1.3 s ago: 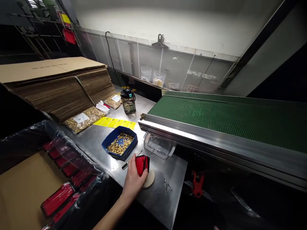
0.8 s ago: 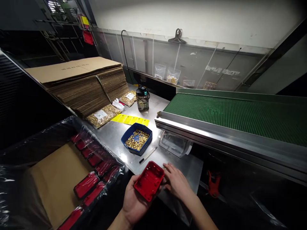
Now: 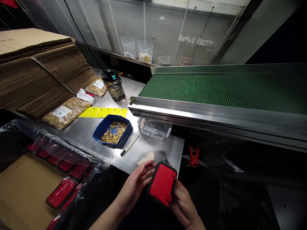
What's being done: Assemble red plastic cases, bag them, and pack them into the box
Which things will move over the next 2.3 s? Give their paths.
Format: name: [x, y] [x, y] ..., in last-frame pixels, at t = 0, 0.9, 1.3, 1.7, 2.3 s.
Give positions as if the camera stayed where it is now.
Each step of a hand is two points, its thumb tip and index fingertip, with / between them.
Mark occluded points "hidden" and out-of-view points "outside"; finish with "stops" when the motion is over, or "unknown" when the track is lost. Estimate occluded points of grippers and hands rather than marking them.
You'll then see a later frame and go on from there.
red plastic case with black rim: [163, 183] [144, 198] [137, 205] [131, 204] [135, 206]
orange-handled cutting tool: [194, 157] [194, 157] [193, 160] [181, 220] [164, 223]
left hand: [144, 164]/[153, 161] [142, 176]/[152, 176] [131, 187]/[141, 184] [129, 190]/[134, 183] [138, 221]/[140, 187]
right hand: [171, 181]/[166, 175] [207, 165]/[199, 155] [200, 161]/[190, 154] [191, 223]/[187, 221] outside/[176, 229]

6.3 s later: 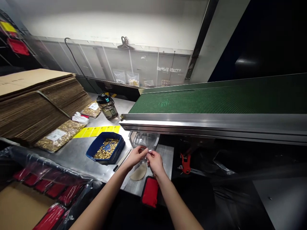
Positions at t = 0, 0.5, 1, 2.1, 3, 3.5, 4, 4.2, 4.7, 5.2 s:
red plastic case with black rim: [150, 192] [150, 192] [150, 192] [150, 192] [150, 192] [150, 192] [150, 192] [150, 188] [153, 185] [160, 186]
small clear plastic bag: [144, 158] [152, 163] [173, 205] [179, 194] [174, 190] [170, 192] [129, 209] [137, 218] [151, 219] [135, 202]
left hand: [148, 148]/[147, 152] [151, 136]/[149, 136] [153, 142]/[150, 139] [170, 190]/[175, 189] [167, 177]/[161, 185] [162, 189]/[162, 190] [127, 204]/[124, 205] [133, 217]/[135, 216] [143, 222]/[146, 228] [132, 202]/[130, 205]
right hand: [146, 151]/[145, 153] [147, 168]/[148, 174] [177, 196]/[174, 205] [179, 199]/[188, 206] [180, 193]/[186, 203] [176, 179]/[178, 192] [159, 197]/[162, 190] [153, 191]/[155, 177] [160, 191]/[163, 189] [163, 195]/[167, 192]

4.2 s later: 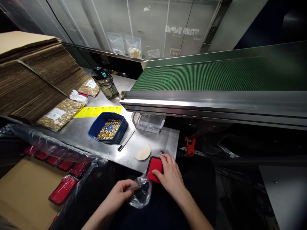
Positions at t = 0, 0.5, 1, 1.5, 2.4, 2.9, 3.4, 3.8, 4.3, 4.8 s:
red plastic case with black rim: [155, 169] [158, 167] [165, 167] [168, 172] [173, 176] [174, 177] [169, 177] [164, 183] [164, 195] [160, 199]
small clear plastic bag: [141, 192] [155, 193] [139, 179] [144, 173] [163, 165] [165, 166] [162, 172] [159, 180] [158, 196] [158, 196]
left hand: [137, 191]/[140, 190] [147, 196]/[150, 200] [136, 179]/[134, 181] [137, 170]/[132, 175] [156, 168]/[156, 164] [162, 166]/[164, 168] [170, 189]/[172, 193] [174, 203]/[180, 204] [150, 192]/[163, 174] [151, 192]/[164, 182]
right hand: [156, 170]/[159, 157] [164, 170]/[167, 169] [167, 174]/[170, 171] [171, 174]/[167, 169] [171, 179]/[168, 176] [170, 181]/[168, 174] [169, 182]/[164, 175] [165, 188]/[162, 193] [169, 210]/[165, 212] [173, 191]/[174, 166]

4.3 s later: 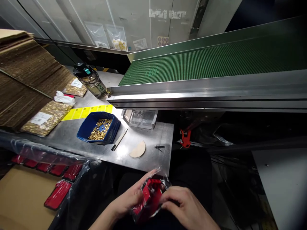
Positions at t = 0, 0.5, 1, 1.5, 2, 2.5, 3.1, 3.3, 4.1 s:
red plastic case with black rim: [150, 197] [149, 198] [149, 198] [147, 201] [148, 206] [149, 204] [149, 198] [148, 199] [149, 210]
small clear plastic bag: [151, 194] [153, 193] [153, 192] [150, 193] [149, 199] [151, 198] [153, 197] [153, 198] [152, 210]
left hand: [142, 191]/[157, 171] [144, 191]/[159, 178] [143, 193]/[159, 181] [143, 180]/[159, 191] [152, 188]/[159, 181] [156, 184]/[161, 180] [158, 211]/[156, 183] [159, 207]/[157, 184] [150, 226]/[152, 185]
right hand: [163, 206]/[159, 209] [167, 187]/[168, 162] [165, 164]/[164, 169] [164, 180]/[165, 179] [157, 184]/[156, 178] [159, 196]/[150, 174] [156, 193]/[159, 195] [158, 202]/[160, 193] [156, 202]/[160, 210]

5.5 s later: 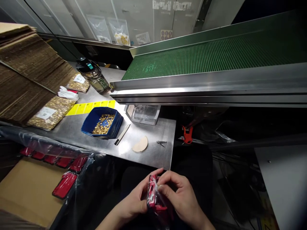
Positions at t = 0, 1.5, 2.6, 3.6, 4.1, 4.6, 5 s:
red plastic case with black rim: [156, 199] [149, 186] [120, 215] [13, 204] [39, 187] [33, 189] [33, 189]
small clear plastic bag: [156, 197] [149, 186] [120, 214] [13, 204] [39, 187] [33, 189] [33, 189]
right hand: [158, 186]/[158, 190] [158, 197]/[156, 202] [124, 215]/[131, 216] [132, 184]/[138, 191] [141, 180]/[144, 187] [147, 158]/[148, 162] [148, 157]/[148, 161]

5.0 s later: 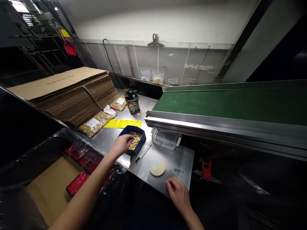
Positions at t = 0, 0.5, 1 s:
small brass inserts: hidden [133, 139] [163, 167]
left hand: [133, 141]/[132, 140] [138, 139]/[136, 139] [166, 166]/[163, 167]
right hand: [168, 182]/[168, 186] [169, 183]/[167, 188] [180, 183]/[175, 182]

